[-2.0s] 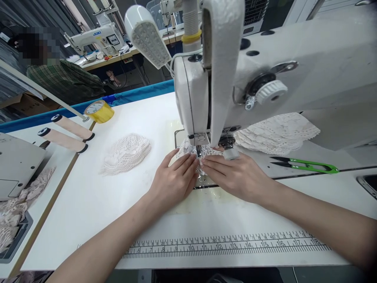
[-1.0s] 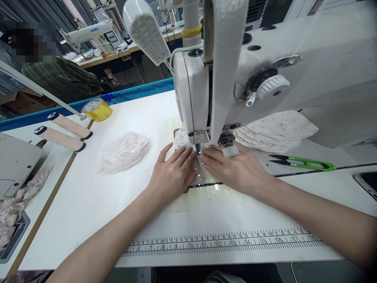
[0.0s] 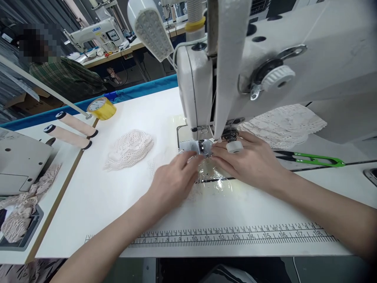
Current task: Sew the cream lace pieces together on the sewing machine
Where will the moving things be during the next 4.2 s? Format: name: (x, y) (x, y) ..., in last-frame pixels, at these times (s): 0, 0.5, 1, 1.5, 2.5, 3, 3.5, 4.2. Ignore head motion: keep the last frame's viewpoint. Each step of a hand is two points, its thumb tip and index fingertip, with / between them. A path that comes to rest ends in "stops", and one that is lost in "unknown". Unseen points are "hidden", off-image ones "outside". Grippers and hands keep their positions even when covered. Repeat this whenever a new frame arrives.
cream lace piece: (197, 160) (194, 183) (192, 190) (197, 174) (201, 179) (199, 184) (198, 172) (195, 162)
left hand: (196, 171)/(202, 159) (194, 157)/(191, 164) (203, 171)/(199, 168) (185, 171)/(189, 181) (190, 173)/(190, 188) (195, 176)/(208, 176) (202, 171)/(198, 154) (208, 175)/(209, 160)
right hand: (216, 154)/(217, 156) (202, 178)/(200, 175) (208, 171)/(206, 165) (207, 170)/(207, 169) (213, 166)/(209, 170) (224, 187)/(214, 191) (210, 160)/(210, 164) (220, 159)/(213, 161)

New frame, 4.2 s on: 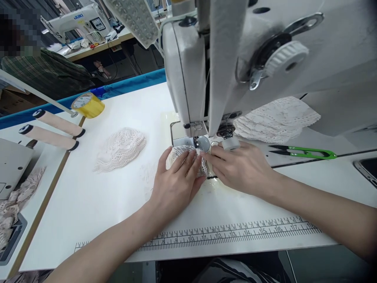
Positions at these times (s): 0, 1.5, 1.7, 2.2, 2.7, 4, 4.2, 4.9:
cream lace piece: (190, 160) (188, 153) (189, 152) (194, 152) (195, 149) (188, 149) (189, 147) (185, 140)
left hand: (203, 173)/(205, 157) (203, 185)/(198, 176) (180, 178)/(190, 180) (183, 149)/(193, 151) (193, 155)/(196, 162) (196, 169)/(203, 158) (198, 173)/(204, 163) (198, 168)/(202, 156)
right hand: (216, 156)/(209, 158) (213, 160)/(201, 160) (215, 167)/(201, 161) (207, 151)/(202, 152) (207, 150)/(204, 152) (204, 159)/(203, 156) (204, 162)/(202, 158) (204, 157)/(201, 151)

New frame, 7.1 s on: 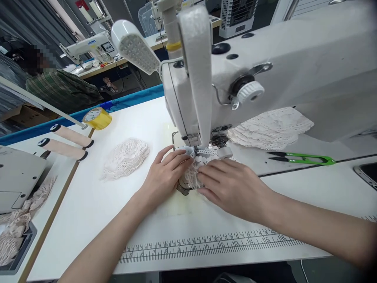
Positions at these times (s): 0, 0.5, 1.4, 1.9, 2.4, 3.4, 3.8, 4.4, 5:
cream lace piece: (196, 170) (204, 166) (205, 157) (205, 154) (204, 153) (200, 153) (199, 151) (198, 151) (177, 206)
left hand: (180, 166)/(195, 160) (188, 173)/(202, 165) (196, 176)/(204, 174) (193, 176)/(204, 172) (191, 170)/(201, 167) (185, 167)/(195, 159) (185, 164)/(194, 152) (186, 163)/(190, 154) (185, 179)/(179, 183)
right hand: (199, 183)/(201, 176) (211, 160)/(203, 156) (213, 166)/(205, 168) (215, 164)/(204, 166) (216, 162)/(204, 162) (215, 163)/(203, 163) (216, 159)/(201, 158) (213, 160)/(206, 156) (199, 194)/(197, 190)

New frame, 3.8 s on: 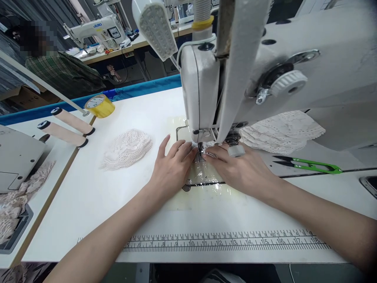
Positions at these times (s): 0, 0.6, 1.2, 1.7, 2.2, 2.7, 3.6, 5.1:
cream lace piece: (206, 148) (206, 147) (188, 192) (174, 221) (111, 151) (130, 146) stops
cream lace piece: hidden hidden hidden hidden hidden hidden (264, 127) (197, 202)
left hand: (188, 159)/(198, 148) (190, 159)/(194, 150) (191, 174)/(183, 178) (169, 237)/(183, 199) (100, 136)/(108, 140) (116, 136)/(120, 133) (190, 171)/(198, 160) (190, 176)/(187, 188)
right hand: (220, 158)/(205, 155) (218, 158)/(210, 154) (204, 191)/(201, 187) (170, 221)/(166, 229) (125, 154)/(121, 133) (143, 138)/(139, 133) (284, 129)/(283, 130) (208, 178)/(201, 173)

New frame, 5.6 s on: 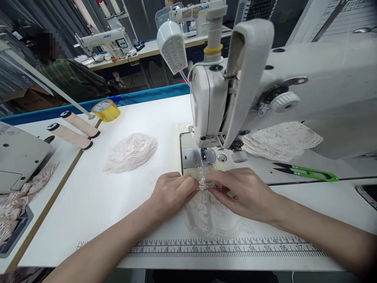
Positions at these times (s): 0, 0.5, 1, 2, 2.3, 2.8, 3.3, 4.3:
cream lace piece: (211, 208) (211, 209) (211, 211) (211, 218) (219, 205) (222, 202) (217, 190) (217, 183)
left hand: (196, 182)/(193, 193) (198, 183)/(194, 193) (199, 183)/(193, 194) (203, 189)/(206, 192) (204, 181)/(201, 175) (205, 187)/(211, 181) (205, 181)/(212, 170) (208, 180)/(210, 165)
right hand: (215, 184)/(206, 182) (216, 185)/(205, 185) (216, 185)/(206, 187) (218, 201)/(216, 203) (211, 171)/(208, 175) (212, 167)/(209, 169) (224, 164)/(225, 166) (220, 166)/(214, 160)

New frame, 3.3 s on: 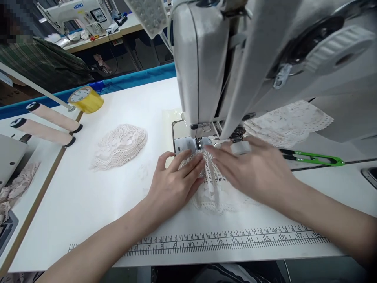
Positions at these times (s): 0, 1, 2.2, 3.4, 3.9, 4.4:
cream lace piece: (213, 182) (213, 175) (207, 161) (205, 162) (201, 154) (198, 148)
left hand: (200, 174)/(207, 161) (203, 173)/(205, 156) (196, 167)/(196, 167) (195, 176)/(205, 167) (193, 163)/(202, 155) (196, 152)/(200, 157)
right hand: (221, 154)/(221, 156) (216, 156)/(210, 149) (216, 166)/(217, 163) (223, 161)/(210, 168) (218, 152)/(209, 156) unknown

